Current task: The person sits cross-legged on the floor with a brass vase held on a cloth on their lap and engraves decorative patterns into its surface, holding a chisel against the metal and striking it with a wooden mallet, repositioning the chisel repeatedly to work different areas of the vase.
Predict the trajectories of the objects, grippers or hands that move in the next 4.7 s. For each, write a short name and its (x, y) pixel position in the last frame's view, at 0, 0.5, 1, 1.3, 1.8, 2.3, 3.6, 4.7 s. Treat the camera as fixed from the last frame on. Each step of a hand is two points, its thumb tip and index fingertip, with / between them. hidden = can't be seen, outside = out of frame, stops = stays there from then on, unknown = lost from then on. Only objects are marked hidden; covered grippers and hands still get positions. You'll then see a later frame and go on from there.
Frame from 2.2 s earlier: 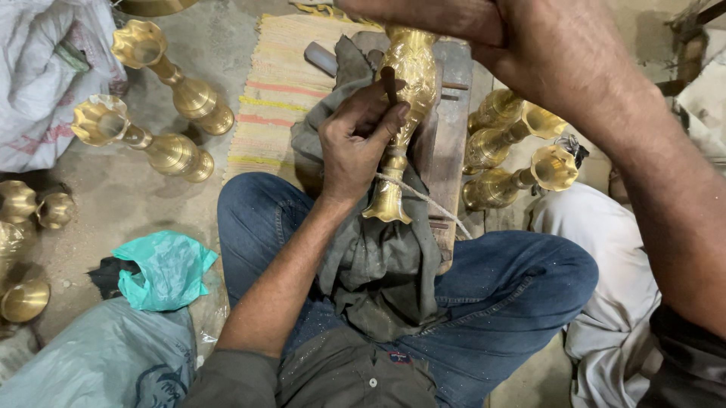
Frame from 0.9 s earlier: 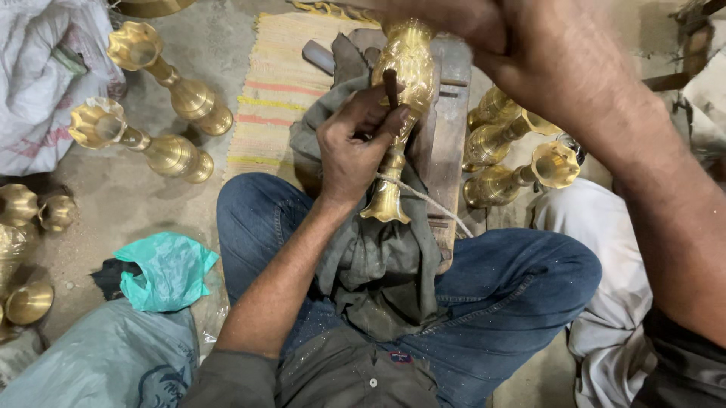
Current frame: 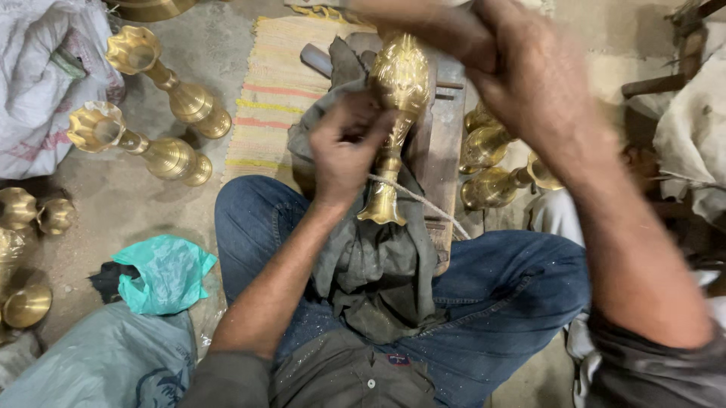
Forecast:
small dark metal chisel: (375, 100) (401, 150) (392, 144) (392, 142) (396, 80) (397, 61) (427, 91) (430, 90)
wooden mallet stick: (437, 27) (431, 10) (443, 21) (459, 40) (471, 40) (460, 45) (515, 56) (515, 61)
left hand: (392, 108)/(382, 89) (412, 165)/(408, 140) (404, 162)/(402, 139) (404, 160)/(401, 138) (404, 110)/(396, 80) (402, 89)/(393, 59) (420, 115)/(426, 79) (423, 116)/(418, 89)
right hand: (462, 49)/(476, 7) (375, 21)/outside (425, 62)/(454, 42) (439, 85)/(461, 75) (453, 91)/(475, 83) (456, 105)/(481, 59) (494, 94)/(511, 85) (489, 104)/(505, 87)

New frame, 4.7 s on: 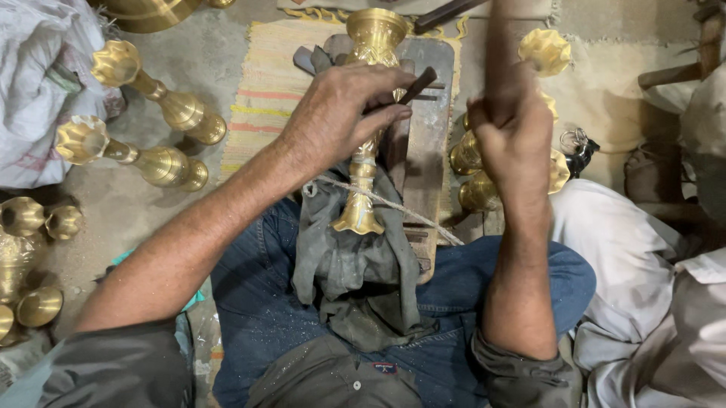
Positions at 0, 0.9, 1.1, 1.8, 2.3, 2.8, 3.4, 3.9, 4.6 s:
small dark metal chisel: (412, 92) (409, 97) (409, 97) (409, 100) (406, 106) (407, 104) (407, 108) (402, 111) (310, 95)
wooden mallet stick: (503, 57) (446, 68) (442, 65) (457, 65) (517, 61) (498, 64) (512, 60) (527, 56) (484, 49)
left hand: (405, 118)/(400, 91) (402, 122)/(400, 95) (404, 122)/(406, 92) (404, 126)/(405, 95) (400, 131)/(407, 95) (401, 130)/(402, 99) (400, 134)/(406, 98) (394, 136)/(404, 103) (337, 114)/(331, 91)
right hand: (478, 103)/(494, 85) (469, 109)/(482, 88) (462, 106)/(479, 87) (474, 100)/(489, 91) (481, 104)/(485, 91) (472, 101)/(488, 93) (482, 103)/(493, 86) (468, 93)/(488, 88) (450, 95)/(483, 68)

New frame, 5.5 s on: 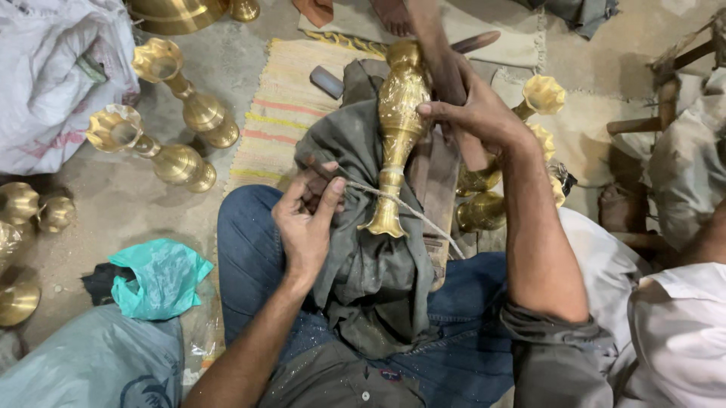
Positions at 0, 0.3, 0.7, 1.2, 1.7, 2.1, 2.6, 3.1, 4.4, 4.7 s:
small dark metal chisel: (326, 175) (349, 148) (420, 114) (428, 117) (430, 115) (431, 114) (432, 118) (432, 121) (429, 124) (426, 129)
wooden mallet stick: (447, 75) (433, 62) (465, 65) (485, 91) (491, 96) (476, 96) (519, 96) (497, 103) (494, 104) (467, 100)
left hand: (339, 183)/(333, 165) (361, 158)/(356, 136) (414, 135)/(416, 100) (420, 141)/(430, 107) (423, 137)/(425, 111) (425, 138)/(430, 109) (422, 141)/(423, 118) (423, 143)/(428, 118) (420, 147)/(425, 121) (417, 151)/(425, 123)
right hand: (411, 110)/(436, 40) (395, 114)/(431, 38) (440, 109)/(472, 81) (493, 130)/(513, 105) (490, 130)/(503, 130) (486, 133)/(501, 123) (480, 130)/(501, 123) (482, 130)/(494, 123) (480, 131)/(495, 121) (488, 130)/(497, 129)

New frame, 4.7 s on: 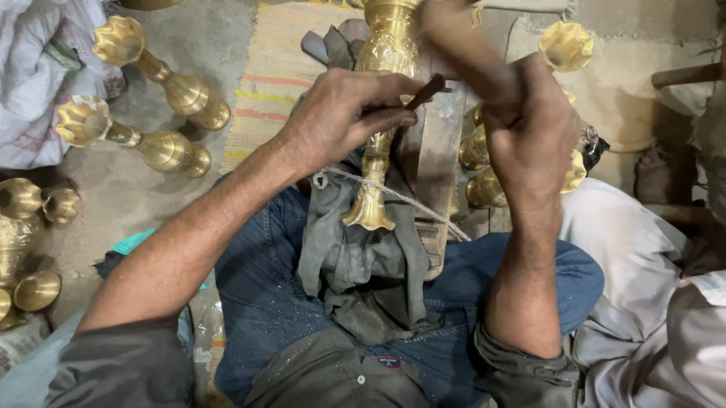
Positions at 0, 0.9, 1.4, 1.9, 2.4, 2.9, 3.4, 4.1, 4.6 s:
small dark metal chisel: (421, 96) (417, 98) (410, 100) (400, 92) (402, 91) (404, 93) (400, 94) stops
wooden mallet stick: (471, 57) (472, 57) (521, 52) (454, 11) (476, 38) (435, 54) (433, 55) (490, 40) (434, 57)
left hand: (411, 122)/(420, 88) (405, 125)/(415, 91) (397, 126)/(405, 97) (400, 116)/(393, 87) (402, 118)/(396, 86) (400, 120)/(393, 96) (399, 118)/(390, 96) stops
right hand: (496, 92)/(507, 90) (492, 101)/(507, 93) (485, 106)/(508, 87) (488, 48)/(500, 5) (456, 71)/(484, 46) (465, 79)/(483, 59) (473, 84)/(492, 46) (480, 72)/(495, 49) (482, 88)/(493, 65)

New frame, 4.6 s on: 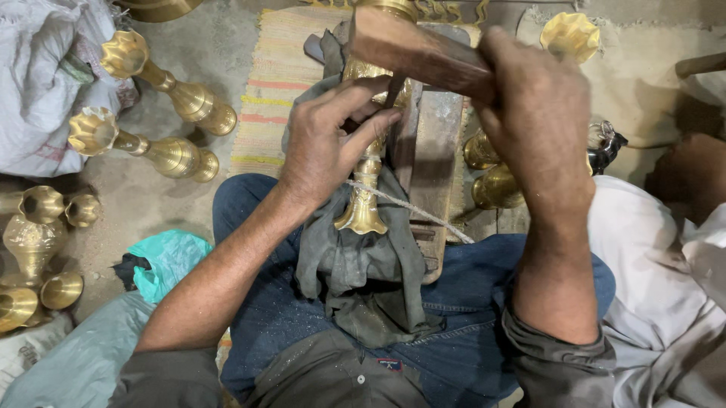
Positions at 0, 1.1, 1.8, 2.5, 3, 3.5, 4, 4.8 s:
small dark metal chisel: (392, 93) (390, 93) (388, 91) (388, 91) (387, 91) (387, 93) (387, 93) (361, 130)
wooden mallet stick: (429, 56) (432, 57) (456, 43) (469, 42) (482, 41) (432, 57) (468, 43) outside
left hand: (392, 120)/(383, 95) (391, 121)/(381, 93) (390, 121)/(381, 87) (390, 121)/(382, 93) (390, 122)/(381, 90) (389, 122)/(381, 92) (388, 122)/(381, 89) (374, 141)/(370, 118)
right hand: (480, 85)/(490, 62) (485, 86)/(493, 66) (480, 84)/(495, 58) (489, 85)/(495, 69) (476, 85)/(493, 52) (484, 83)/(495, 65) (482, 84)/(492, 62) (367, 6)/outside

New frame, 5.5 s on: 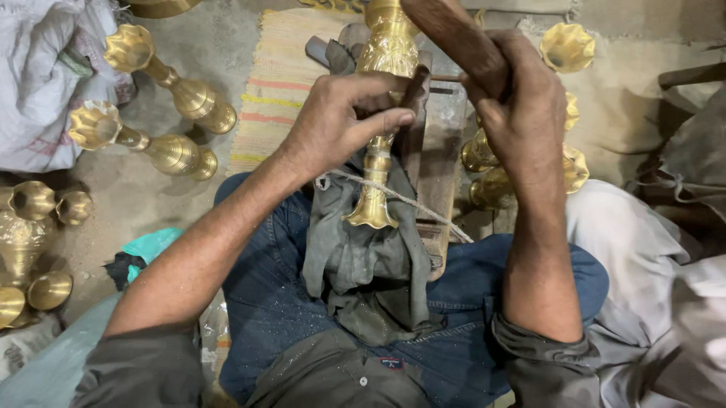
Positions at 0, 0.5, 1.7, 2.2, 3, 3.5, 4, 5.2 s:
wooden mallet stick: (463, 41) (452, 64) (476, 57) (455, 64) (501, 57) (451, 64) (501, 55) (493, 56)
left hand: (407, 122)/(402, 95) (407, 124)/(396, 112) (404, 121)/(401, 108) (406, 124)/(398, 107) (404, 121)/(404, 98) (404, 124)/(401, 103) (402, 120)/(407, 85) (400, 119)/(405, 85)
right hand: (469, 78)/(487, 47) (483, 92)/(503, 78) (482, 89)/(503, 71) (487, 97)/(500, 78) (486, 90)/(506, 64) (493, 97)/(502, 78) (483, 81)/(506, 64) (494, 85)/(513, 72)

